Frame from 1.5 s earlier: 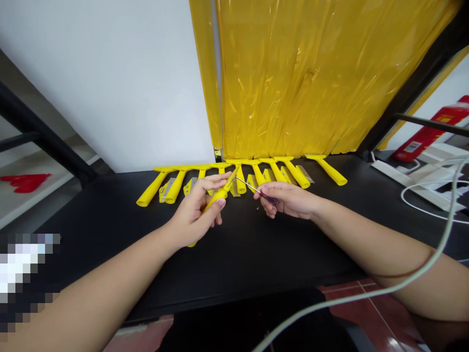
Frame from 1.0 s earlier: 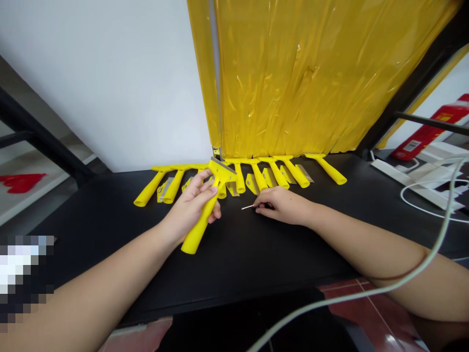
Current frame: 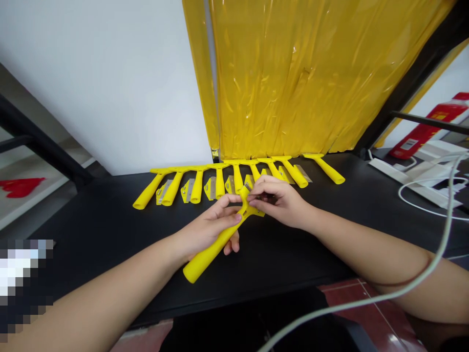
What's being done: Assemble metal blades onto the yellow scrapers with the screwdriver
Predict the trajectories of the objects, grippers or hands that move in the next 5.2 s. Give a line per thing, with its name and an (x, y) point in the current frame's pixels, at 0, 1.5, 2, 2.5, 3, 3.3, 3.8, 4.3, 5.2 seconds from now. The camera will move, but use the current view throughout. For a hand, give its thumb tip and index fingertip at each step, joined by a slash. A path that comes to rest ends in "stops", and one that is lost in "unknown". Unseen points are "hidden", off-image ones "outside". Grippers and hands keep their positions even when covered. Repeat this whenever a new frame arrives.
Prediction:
yellow scraper with metal blade: (222, 238) (213, 218) (211, 217) (212, 215) (210, 215) (210, 214) (210, 214) (211, 213) (215, 199)
small red-handled screwdriver: (262, 198) (255, 191) (255, 192) (257, 193) (255, 188) (256, 189) stops
left hand: (247, 214)/(244, 205) (229, 199)/(223, 189) (227, 200)/(223, 186) (227, 200)/(225, 185) (223, 198)/(220, 186) (225, 198)/(223, 187) (225, 199)/(222, 188) (226, 202)/(221, 191) (224, 207)/(218, 194)
right hand: (251, 203)/(249, 203) (260, 197)/(252, 195) (259, 195)/(250, 191) (257, 188)/(259, 201) (257, 194)/(258, 189) (258, 185)/(260, 195) (257, 184)/(262, 201) (257, 184)/(268, 200) (261, 186)/(272, 202)

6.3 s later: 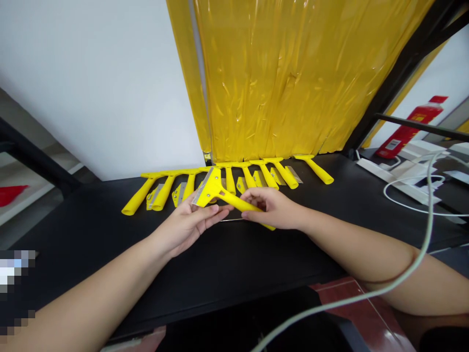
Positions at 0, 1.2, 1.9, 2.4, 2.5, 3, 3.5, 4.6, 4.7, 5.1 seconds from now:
yellow scraper with metal blade: (229, 198) (301, 173) stops
yellow scraper handle: (284, 174) (284, 174) (284, 174) (284, 174) (284, 174) (284, 174) (289, 172) (193, 220) stops
yellow plastic clamp plate: hidden hidden hidden hidden hidden hidden hidden (291, 175) (291, 175) (294, 187)
metal blade: (295, 175) hidden hidden hidden hidden hidden hidden (296, 176) (296, 176) (299, 191)
left hand: (221, 207)/(219, 196) (216, 212)/(213, 196) (218, 214)/(215, 201) (219, 213)/(216, 203) (219, 214)/(217, 204) (220, 216)/(218, 206) (222, 219)/(218, 210) (217, 211)/(209, 213) (217, 213)/(206, 218) (216, 220)/(208, 218)
right hand: (240, 217)/(239, 207) (294, 171)/(300, 169) (298, 171)/(303, 170) (313, 172)/(315, 164) (312, 171)/(315, 162) (302, 159)/(305, 157) (285, 172)/(289, 167) (296, 170)/(298, 172) (293, 171)/(296, 174) (298, 187)/(297, 188)

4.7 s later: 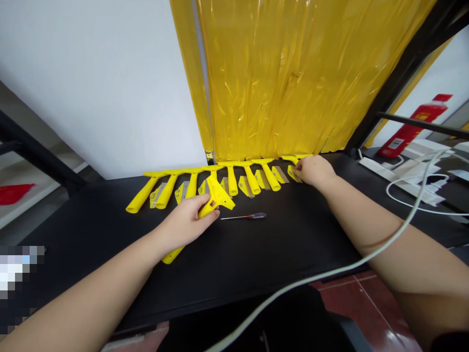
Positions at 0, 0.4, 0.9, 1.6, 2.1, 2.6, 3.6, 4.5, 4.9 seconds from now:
small red-handled screwdriver: (245, 217) (245, 217) (245, 217) (242, 216) (281, 214) hidden hidden hidden hidden
yellow scraper handle: (198, 217) (197, 219) (202, 228) (200, 224) stops
yellow plastic clamp plate: (293, 174) (296, 186) (272, 208) (239, 210) (239, 210) (239, 211) (240, 221) (244, 224) (242, 221)
metal blade: (298, 175) (301, 190) (277, 207) (243, 207) (243, 207) (244, 207) (240, 214) stops
left hand: (220, 211)/(209, 216) (219, 217)/(211, 215) (223, 228)/(221, 223) (224, 222)/(221, 218) (223, 217)/(215, 216) (223, 218)/(218, 216) stops
right hand: (295, 170)/(298, 172) (299, 186)/(299, 187) (280, 209)/(279, 214) (249, 219)/(249, 219) (292, 216)/(289, 215) (253, 215)/(246, 210) (250, 227)/(248, 220) (256, 224)/(254, 225) (257, 219)/(251, 222)

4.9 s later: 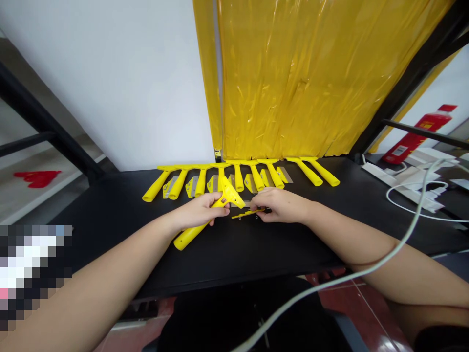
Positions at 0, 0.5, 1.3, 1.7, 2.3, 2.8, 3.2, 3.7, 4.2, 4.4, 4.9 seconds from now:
yellow plastic clamp plate: (247, 213) (254, 196) (259, 199) stops
metal blade: (248, 203) (248, 203) (244, 212) (245, 211) (249, 208) (260, 183) (263, 180) stops
right hand: (260, 213)/(255, 215) (267, 197)/(262, 196) (254, 211)/(249, 213) (256, 213)/(252, 212) (257, 210)/(251, 210) (260, 186)/(263, 185) (261, 182)/(265, 181) (262, 182)/(267, 182) (264, 186)/(268, 177) (264, 186)/(265, 177) (263, 186)/(264, 180)

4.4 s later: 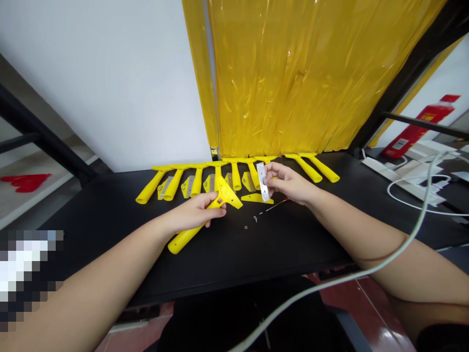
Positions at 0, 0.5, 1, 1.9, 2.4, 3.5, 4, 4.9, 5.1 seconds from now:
metal blade: (262, 182) (262, 182) (265, 183) (268, 180) (267, 180) (285, 176) (260, 191) (239, 203) (236, 204)
left hand: (229, 212)/(224, 211) (229, 212)/(224, 212) (229, 213)/(224, 212) (230, 213)/(224, 213) (230, 213)/(224, 213) (230, 213)/(225, 213) (230, 213)/(224, 212) (233, 207)/(216, 200) (232, 206)/(215, 198)
right hand: (262, 184)/(263, 176) (261, 185)/(262, 179) (262, 185)/(264, 179) (262, 180)/(266, 175) (262, 178)/(265, 175) (280, 174)/(289, 180) (259, 197)/(253, 194) (255, 207)/(251, 205) (255, 206)/(249, 207)

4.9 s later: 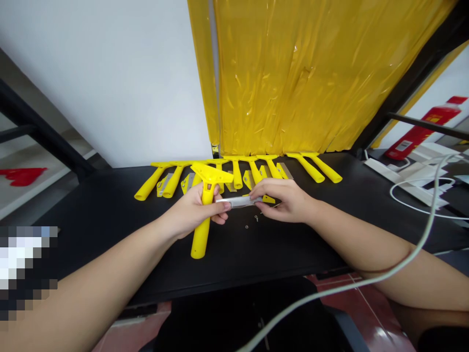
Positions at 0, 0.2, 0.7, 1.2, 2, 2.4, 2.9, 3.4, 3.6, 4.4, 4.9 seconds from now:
yellow scraper handle: (204, 207) (205, 206) (206, 204) (206, 203) (206, 202) (206, 202) (204, 201) (201, 198) (201, 197) stops
metal blade: (240, 201) (237, 202) (233, 200) (234, 200) (233, 197) (235, 195) (238, 194) (236, 190) (235, 189) (233, 193) (237, 195)
left hand: (234, 206)/(216, 198) (233, 204)/(216, 197) (233, 195)/(219, 192) (232, 195)/(214, 190) (230, 193)/(214, 190) (229, 190)/(213, 188) (226, 189)/(211, 188) (223, 185)/(206, 185) (224, 184)/(206, 185) (226, 189)/(210, 187) (230, 194)/(213, 192)
right hand: (257, 206)/(253, 205) (257, 205)/(251, 206) (252, 209)/(250, 210) (249, 208)/(252, 208) (252, 202)/(252, 206) (256, 200)/(254, 204) (260, 199)/(250, 199) (265, 196)/(258, 200) (265, 197)/(259, 202) (256, 199)/(254, 200) (254, 196)/(253, 197)

